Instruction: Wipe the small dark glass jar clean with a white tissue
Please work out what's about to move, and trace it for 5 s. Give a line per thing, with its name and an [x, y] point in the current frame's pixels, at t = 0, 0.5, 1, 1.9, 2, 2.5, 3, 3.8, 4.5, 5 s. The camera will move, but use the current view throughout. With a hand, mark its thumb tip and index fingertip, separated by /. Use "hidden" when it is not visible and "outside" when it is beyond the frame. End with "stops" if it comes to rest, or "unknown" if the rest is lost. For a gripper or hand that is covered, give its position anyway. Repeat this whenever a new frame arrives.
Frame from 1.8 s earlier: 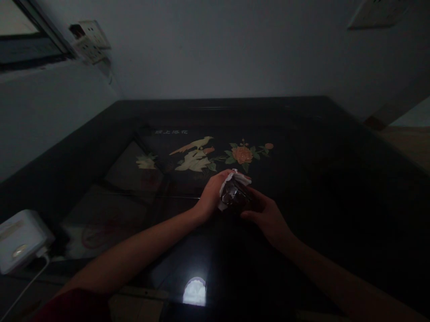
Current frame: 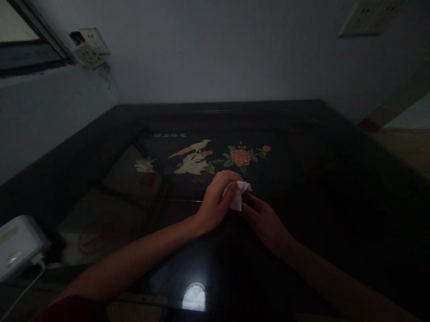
small dark glass jar: [245, 198] [248, 203] [236, 197] [241, 196] [241, 198] [246, 205] [234, 196] [246, 202] [240, 200] [250, 207]
white tissue: [238, 193] [243, 198] [231, 181] [232, 190] [232, 191] [240, 198] [227, 184] [234, 196] [232, 191] [242, 208]
left hand: [236, 183]/[245, 187] [241, 189]/[251, 190] [228, 172]/[240, 176] [231, 183]/[244, 181] [233, 186]/[244, 182] [240, 195]/[251, 189] [229, 172]/[242, 181] [233, 183]/[247, 189] [228, 180]/[244, 186] [239, 198]/[253, 199]
right hand: [237, 203]/[231, 194] [238, 205]/[237, 193] [244, 206]/[235, 193] [243, 204]/[235, 193] [242, 204]/[235, 194] [240, 209]/[237, 195] [237, 213]/[237, 195] stops

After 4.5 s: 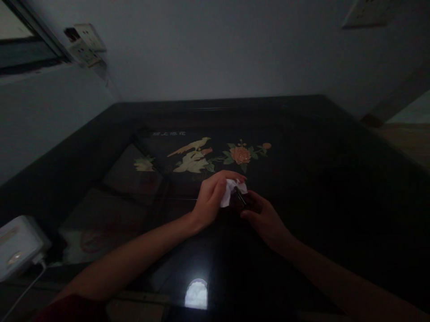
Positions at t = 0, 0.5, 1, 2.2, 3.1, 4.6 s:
small dark glass jar: [239, 199] [250, 205] [232, 195] [233, 196] [247, 206] hidden
white tissue: [231, 190] [242, 207] hidden [226, 181] [241, 201] [244, 206]
left hand: [227, 178]/[243, 184] [238, 196]/[253, 197] unknown

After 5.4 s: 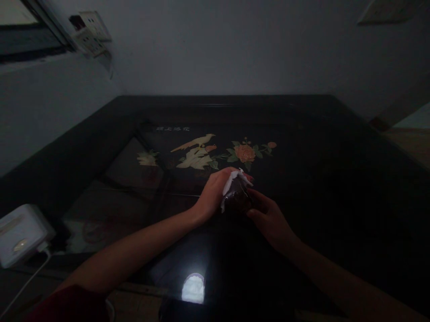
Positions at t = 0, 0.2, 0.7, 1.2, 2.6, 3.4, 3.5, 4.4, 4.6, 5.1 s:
small dark glass jar: [238, 194] [245, 198] [241, 196] [237, 194] [237, 193] [232, 189] [233, 190] [252, 198] [252, 198] [244, 192]
white tissue: [232, 181] [239, 190] [232, 172] [231, 180] [231, 181] [223, 176] [223, 181] [247, 201] [246, 203] [233, 182]
left hand: [234, 169]/[249, 181] [238, 176]/[251, 184] [252, 203]/[259, 200] [236, 171]/[249, 184] [233, 170]/[245, 180] [221, 167]/[232, 171] [220, 167]/[232, 171] [245, 189]/[259, 191] [248, 190]/[261, 192] [236, 167]/[251, 173]
right hand: [241, 211]/[240, 190] [241, 211]/[239, 192] [240, 208]/[238, 195] [241, 210]/[238, 191] [241, 211]/[240, 189] [243, 199]/[245, 194] [244, 199]/[244, 192] [247, 205]/[239, 189] [245, 205]/[241, 192] [250, 202]/[243, 187]

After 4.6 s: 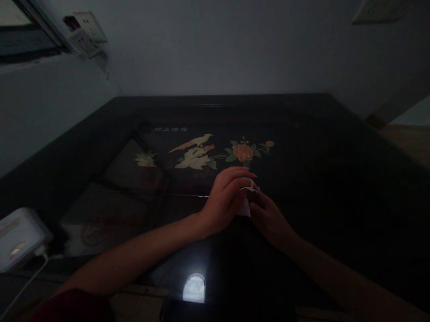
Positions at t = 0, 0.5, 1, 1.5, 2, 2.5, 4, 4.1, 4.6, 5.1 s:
small dark glass jar: [251, 197] [242, 191] [250, 205] [237, 192] [246, 201] [244, 197] [241, 195] [237, 194] [242, 192] [239, 193]
white tissue: [245, 201] [231, 181] [245, 197] [227, 184] [236, 199] [234, 189] [230, 186] [228, 182] [232, 182] [228, 171]
left hand: [246, 189]/[259, 190] [234, 165]/[249, 171] [253, 204]/[256, 189] [229, 168]/[244, 175] [239, 187]/[250, 190] [236, 172]/[248, 181] [233, 168]/[247, 178] [232, 167]/[246, 178] [232, 168]/[246, 175] [251, 204]/[257, 200]

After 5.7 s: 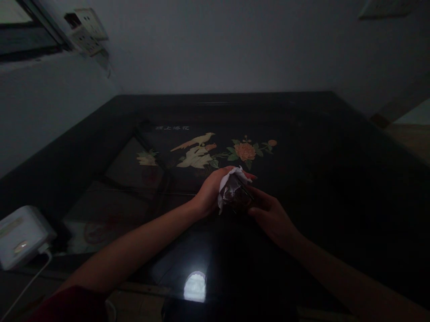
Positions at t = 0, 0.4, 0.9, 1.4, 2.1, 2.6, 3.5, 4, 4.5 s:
small dark glass jar: [238, 194] [241, 192] [252, 203] [237, 196] [245, 196] [254, 205] [244, 198] [239, 194] [244, 195]
white tissue: [230, 180] [232, 180] [247, 201] [235, 179] [239, 186] [251, 197] [250, 201] [236, 176] [235, 183]
left hand: [237, 170]/[250, 181] [231, 167]/[248, 176] [248, 188]/[261, 190] [239, 170]/[252, 182] [238, 175]/[254, 180] [250, 187]/[263, 194] [250, 191]/[261, 190] [233, 166]/[245, 175] [234, 170]/[249, 179]
right hand: [244, 211]/[241, 187] [244, 209]/[240, 187] [243, 213]/[241, 189] [243, 214]/[240, 188] [242, 210]/[240, 189] [242, 213]/[240, 196] [244, 209]/[241, 194] [245, 211]/[240, 187] [244, 212]/[241, 188]

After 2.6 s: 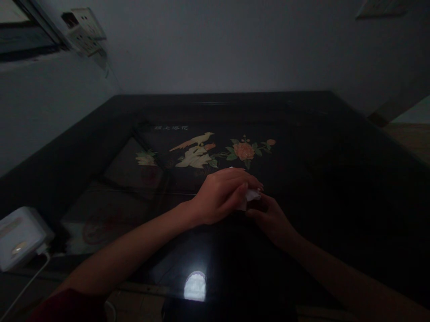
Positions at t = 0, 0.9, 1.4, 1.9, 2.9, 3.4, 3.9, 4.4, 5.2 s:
small dark glass jar: [252, 205] [243, 197] [238, 194] [242, 195] [235, 192] [236, 194] [238, 196] [246, 199] [240, 189]
white tissue: [249, 197] [248, 200] [234, 176] [233, 182] [236, 175] [252, 197] [233, 180] [238, 193] [235, 171]
left hand: [247, 187]/[261, 193] [248, 191]/[259, 190] [232, 165]/[243, 175] [232, 169]/[247, 179] [231, 169]/[244, 177] [248, 197]/[258, 192] [233, 167]/[245, 178] [235, 179]/[250, 183] [227, 163]/[242, 170]
right hand: [240, 213]/[239, 196] [242, 208]/[240, 194] [243, 210]/[239, 187] [242, 212]/[239, 188] [243, 210]/[240, 187] [241, 210]/[240, 193] [243, 210]/[240, 187] [242, 208]/[240, 190] [250, 199]/[242, 185]

